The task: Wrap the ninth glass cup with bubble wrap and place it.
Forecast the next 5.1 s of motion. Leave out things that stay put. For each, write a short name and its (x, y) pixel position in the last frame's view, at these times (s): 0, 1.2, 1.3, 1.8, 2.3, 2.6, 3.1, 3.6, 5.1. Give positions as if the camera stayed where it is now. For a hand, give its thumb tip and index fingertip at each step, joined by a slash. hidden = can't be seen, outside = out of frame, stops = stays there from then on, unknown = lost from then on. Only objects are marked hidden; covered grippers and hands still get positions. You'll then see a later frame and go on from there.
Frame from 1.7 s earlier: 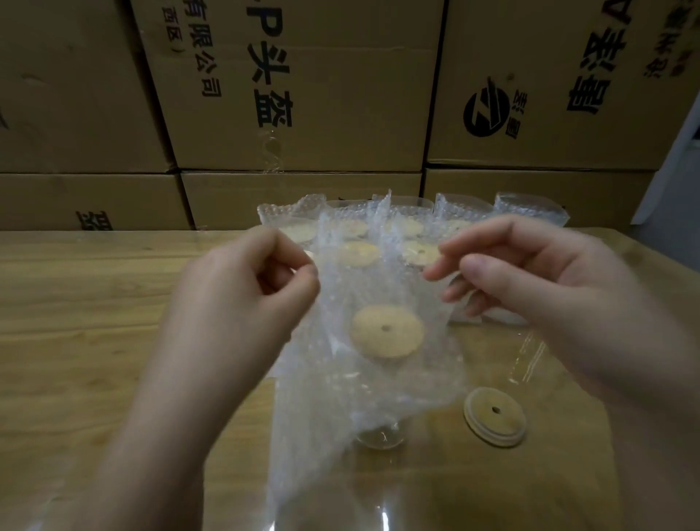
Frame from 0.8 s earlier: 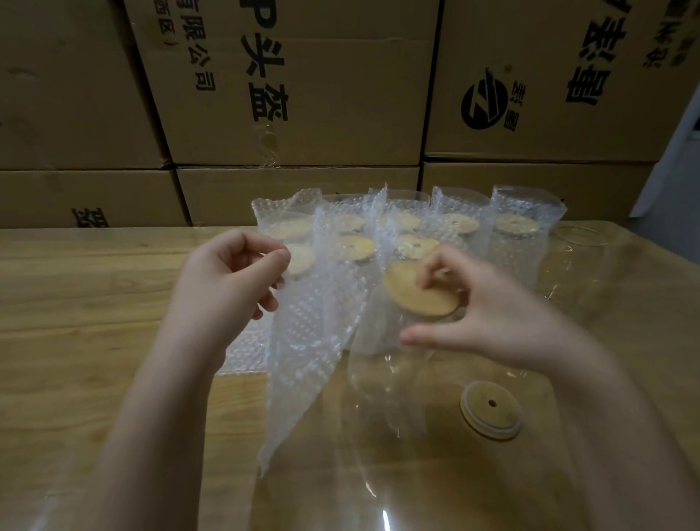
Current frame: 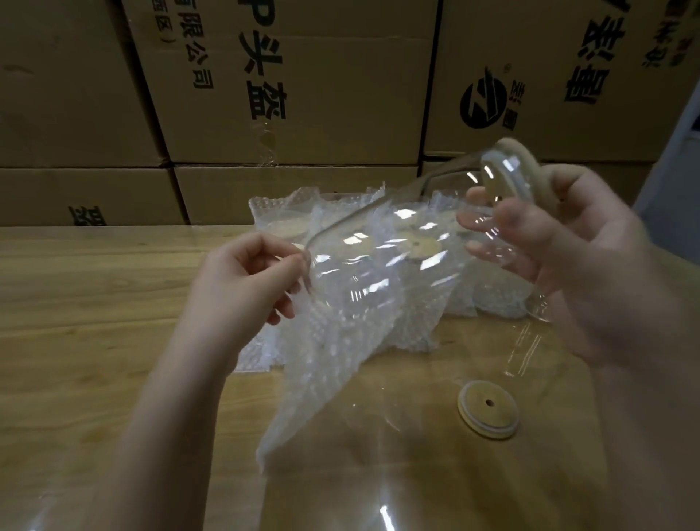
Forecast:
glass cup with wooden lid: (421, 232) (389, 325) (376, 336) (353, 363) (361, 358) (371, 371) (352, 360) (354, 388) (382, 352)
bubble wrap bag: (323, 345) (372, 373) (363, 373) (353, 382) (358, 390) (360, 393) (357, 360) (352, 373) (377, 342)
left hand: (302, 258)/(302, 260) (347, 275)/(348, 278) (338, 273)/(339, 276) (331, 274)/(331, 279) (387, 356)/(375, 342) (388, 364)/(374, 367) (331, 333)/(325, 338) (302, 321)/(312, 314) (331, 293)/(330, 292)
right hand: (519, 207)/(513, 178) (377, 318)/(402, 260) (367, 325)/(390, 274) (334, 343)/(349, 314) (371, 294)/(365, 302) (404, 273)/(400, 275) (413, 259)/(410, 271) (438, 296)/(376, 300) (435, 287)/(433, 292)

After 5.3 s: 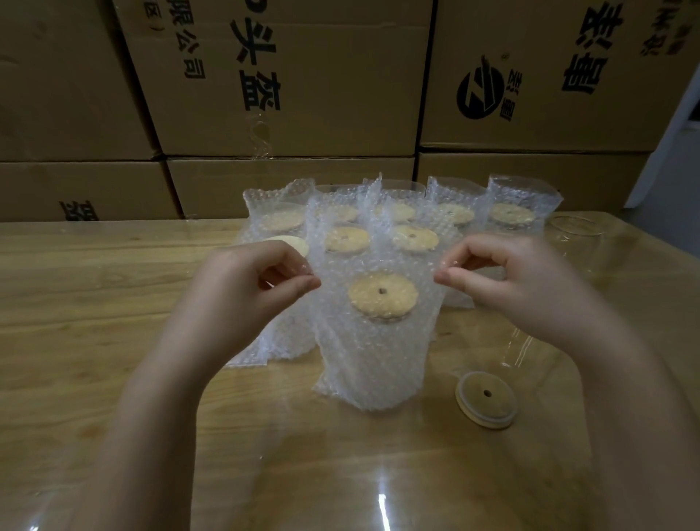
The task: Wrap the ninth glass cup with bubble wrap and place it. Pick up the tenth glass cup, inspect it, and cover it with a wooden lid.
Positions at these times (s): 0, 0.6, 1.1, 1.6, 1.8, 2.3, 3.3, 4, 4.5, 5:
glass cup with wooden lid: (378, 343) (380, 341) (413, 318) (565, 243) (519, 275) (471, 286) stops
bubble wrap bag: (374, 334) (375, 335) (404, 303) (569, 216) (516, 260) (471, 277) stops
clear glass cup: (565, 247) (565, 247) (565, 247) (565, 247) (565, 247) (565, 247) (565, 247) (565, 247) (565, 247) (577, 268)
left hand: (321, 286)/(318, 284) (382, 335)/(374, 263) (333, 273)/(341, 268) (224, 242)/(231, 249) (259, 256)/(249, 264) (282, 275)/(266, 273) (292, 316)/(280, 284) (280, 289)/(260, 277) (353, 354)/(346, 376) (348, 356)/(346, 377)
right hand: (436, 278)/(434, 281) (390, 372)/(373, 265) (438, 335)/(414, 254) (566, 217)/(584, 196) (499, 249)/(527, 229) (454, 262)/(488, 241) (450, 297)/(468, 270) (459, 299)/(472, 275) (523, 265)/(519, 261) (560, 272)/(561, 257)

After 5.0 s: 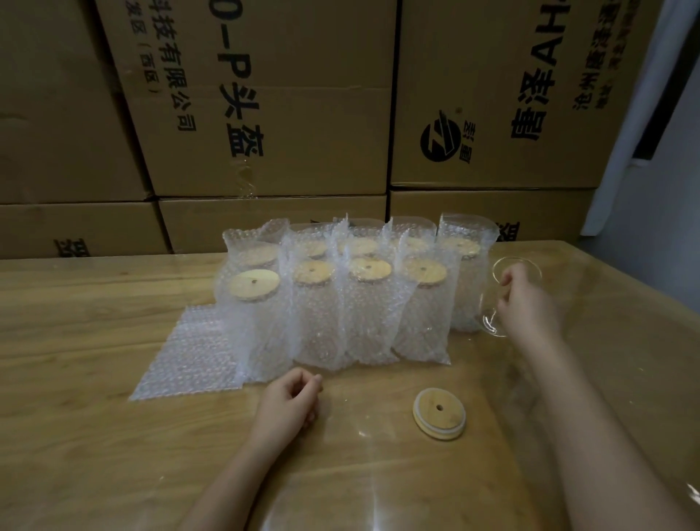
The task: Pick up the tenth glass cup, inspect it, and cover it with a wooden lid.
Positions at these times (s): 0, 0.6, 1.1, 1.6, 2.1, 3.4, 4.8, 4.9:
clear glass cup: (509, 293) (524, 244) (344, 372) (322, 375) (329, 386) (326, 393) (338, 388) (339, 386)
left hand: (316, 377)/(314, 397) (306, 377)/(311, 399) (301, 358)/(304, 349) (292, 374)/(275, 347) (294, 373)/(294, 347) (282, 377)/(287, 355) (308, 377)/(306, 337) (301, 367)/(303, 328)
right hand: (504, 297)/(503, 284) (571, 273)/(569, 286) (401, 360)/(388, 366) (370, 370)/(372, 343) (386, 360)/(376, 327) (389, 353)/(372, 326) (383, 357)/(360, 372) (388, 353)/(369, 365)

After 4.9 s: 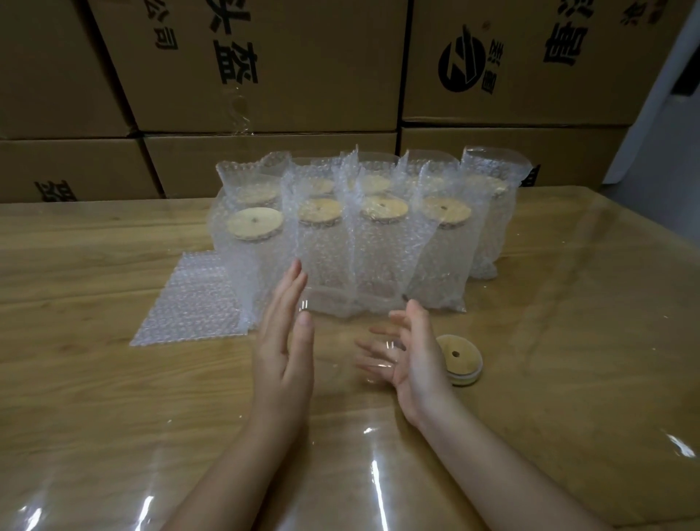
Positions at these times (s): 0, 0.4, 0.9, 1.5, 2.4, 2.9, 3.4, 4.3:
clear glass cup: (352, 331) (352, 354) (357, 328) (376, 338) (356, 325) (335, 351) (353, 350) (332, 325)
left hand: (311, 311)/(312, 269) (299, 305)/(339, 317) (311, 316)/(313, 270) (401, 374)/(349, 280) (387, 323)/(369, 263) (306, 286)/(329, 289) (367, 337)/(326, 276) (363, 339)/(332, 292)
right hand: (404, 298)/(382, 311) (410, 316)/(398, 288) (421, 298)/(391, 303) (430, 282)/(394, 265) (382, 301)/(378, 270) (329, 354)/(319, 303) (377, 304)/(369, 263) (360, 336)/(351, 281)

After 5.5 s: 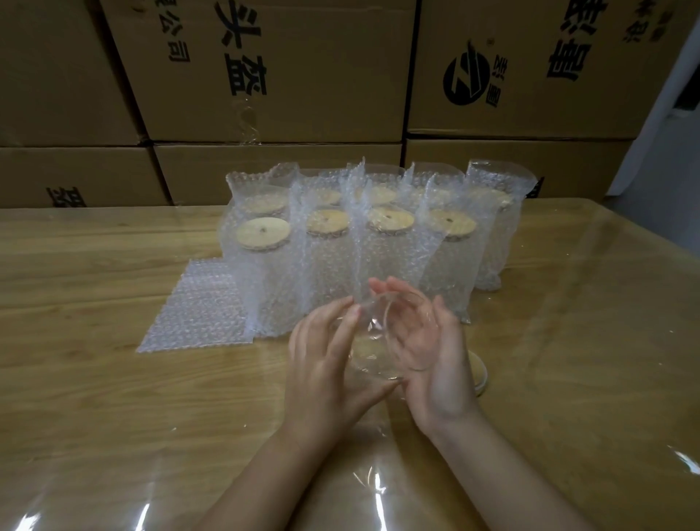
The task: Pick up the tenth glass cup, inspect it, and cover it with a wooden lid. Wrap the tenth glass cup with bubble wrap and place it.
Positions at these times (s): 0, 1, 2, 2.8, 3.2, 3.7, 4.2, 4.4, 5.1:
clear glass cup: (386, 337) (373, 338) (357, 341) (357, 339) (357, 339) (356, 336) (356, 337) (357, 337) (348, 337)
round wooden lid: (477, 373) (444, 367) (354, 271) (358, 283) (356, 283) (358, 282) (358, 283) (357, 283) (348, 279)
bubble wrap bag: (198, 307) (198, 307) (198, 307) (198, 307) (198, 307) (198, 307) (198, 290) (209, 262) (343, 197)
left hand: (405, 370)/(359, 296) (395, 367)/(331, 286) (384, 347)/(330, 283) (397, 301)/(358, 249) (385, 296)/(358, 262) (235, 310)/(240, 320) (219, 321)/(219, 327) (177, 274)/(176, 274) (214, 170)/(224, 173)
right hand: (427, 295)/(380, 286) (420, 391)/(425, 340) (360, 278)/(370, 249) (341, 328)/(363, 283) (337, 337)/(362, 285) (402, 291)/(373, 290) (407, 297)/(372, 300) (404, 299)/(370, 302) (472, 170)/(445, 163)

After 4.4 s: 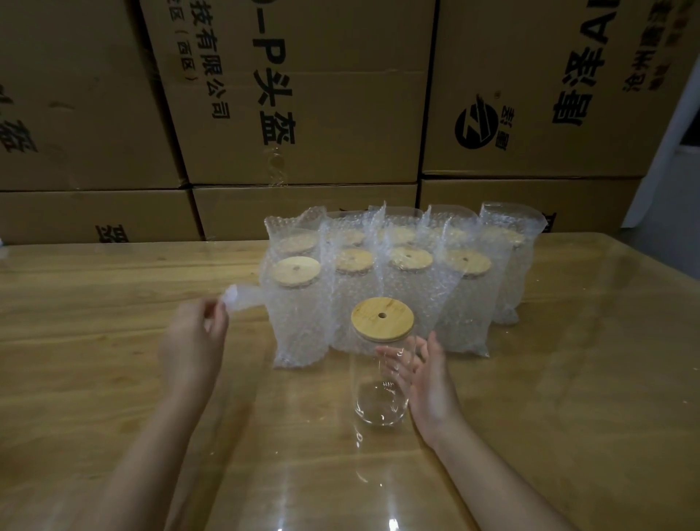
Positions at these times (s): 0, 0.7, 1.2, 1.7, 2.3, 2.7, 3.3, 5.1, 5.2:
bubble wrap bag: (245, 296) (375, 242) (358, 269) (338, 305) (350, 358) (345, 354) (333, 338) hidden hidden
left hand: (218, 307)/(217, 307) (268, 224)/(277, 227) (251, 230)/(254, 235) (276, 317)/(271, 321) (363, 281)/(373, 312) (338, 297)/(344, 291) (331, 346)/(341, 251) unknown
right hand: (425, 333)/(392, 335) (486, 223)/(461, 212) (457, 263)/(453, 261) (410, 256)/(394, 256) (345, 303)/(347, 274) (345, 304)/(340, 303) (356, 290)/(337, 283) unknown

